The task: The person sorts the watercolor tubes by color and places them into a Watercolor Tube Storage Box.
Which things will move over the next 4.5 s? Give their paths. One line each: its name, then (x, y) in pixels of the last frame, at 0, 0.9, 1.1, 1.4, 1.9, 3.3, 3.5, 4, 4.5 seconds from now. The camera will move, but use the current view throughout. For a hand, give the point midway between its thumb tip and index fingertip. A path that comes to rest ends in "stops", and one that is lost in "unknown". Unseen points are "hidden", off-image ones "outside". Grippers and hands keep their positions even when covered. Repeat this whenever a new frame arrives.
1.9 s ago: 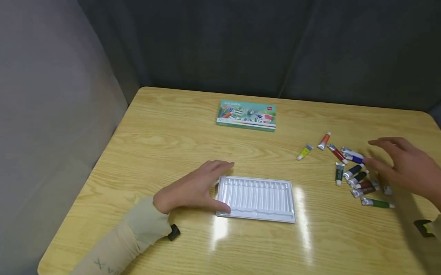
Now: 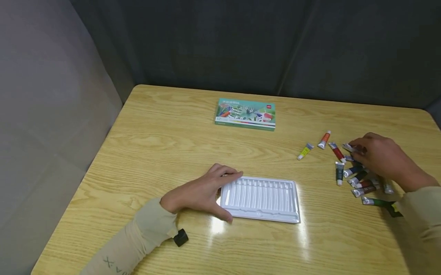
white paint tube: (353, 149) (340, 147) (332, 150) (317, 153) (294, 163) (256, 183) (250, 183) (242, 186) (236, 188)
right hand: (354, 151) (339, 147) (331, 151) (317, 156) (295, 165) (263, 181) (258, 183) (248, 186) (241, 187)

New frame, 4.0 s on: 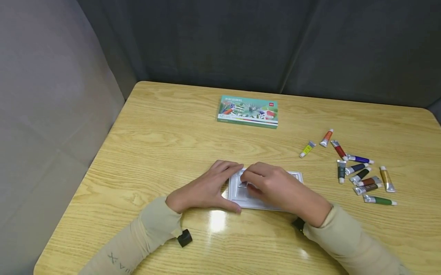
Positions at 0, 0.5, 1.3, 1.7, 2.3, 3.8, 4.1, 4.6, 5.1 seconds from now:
white paint tube: (245, 183) (239, 185) (237, 188) (237, 188) (236, 187) stops
right hand: (250, 183) (244, 184) (243, 185) (243, 186) (244, 186) (250, 189) (254, 190) (264, 193) (273, 192)

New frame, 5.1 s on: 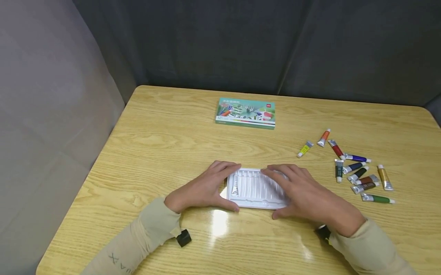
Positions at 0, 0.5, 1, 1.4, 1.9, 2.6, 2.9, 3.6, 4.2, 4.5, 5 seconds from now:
lemon yellow paint tube: (305, 149) (305, 149) (305, 149) (305, 149) (304, 151) (306, 155) (305, 157) (293, 157) (280, 160) (272, 163) (253, 170)
right hand: (270, 192) (277, 190) (308, 168) (313, 160) (310, 152) (308, 156) (305, 158) (295, 157) (283, 161) (275, 164) (258, 168)

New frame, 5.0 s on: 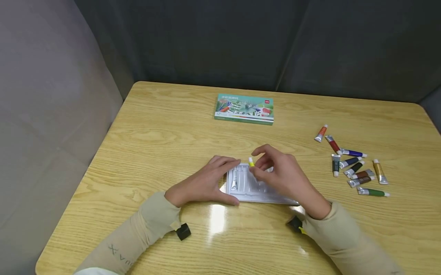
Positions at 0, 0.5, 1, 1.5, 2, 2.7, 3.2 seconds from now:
lemon yellow paint tube: (252, 165) (241, 171) (240, 172) stops
right hand: (257, 163) (248, 170) (247, 171) (244, 171) (244, 175) stops

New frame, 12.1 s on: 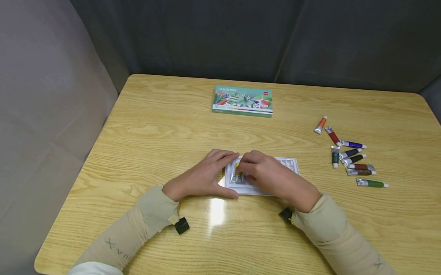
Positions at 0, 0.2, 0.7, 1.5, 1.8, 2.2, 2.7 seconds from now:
right hand: (247, 173) (248, 174) (248, 174) (250, 175) (250, 175) (254, 170) (274, 155)

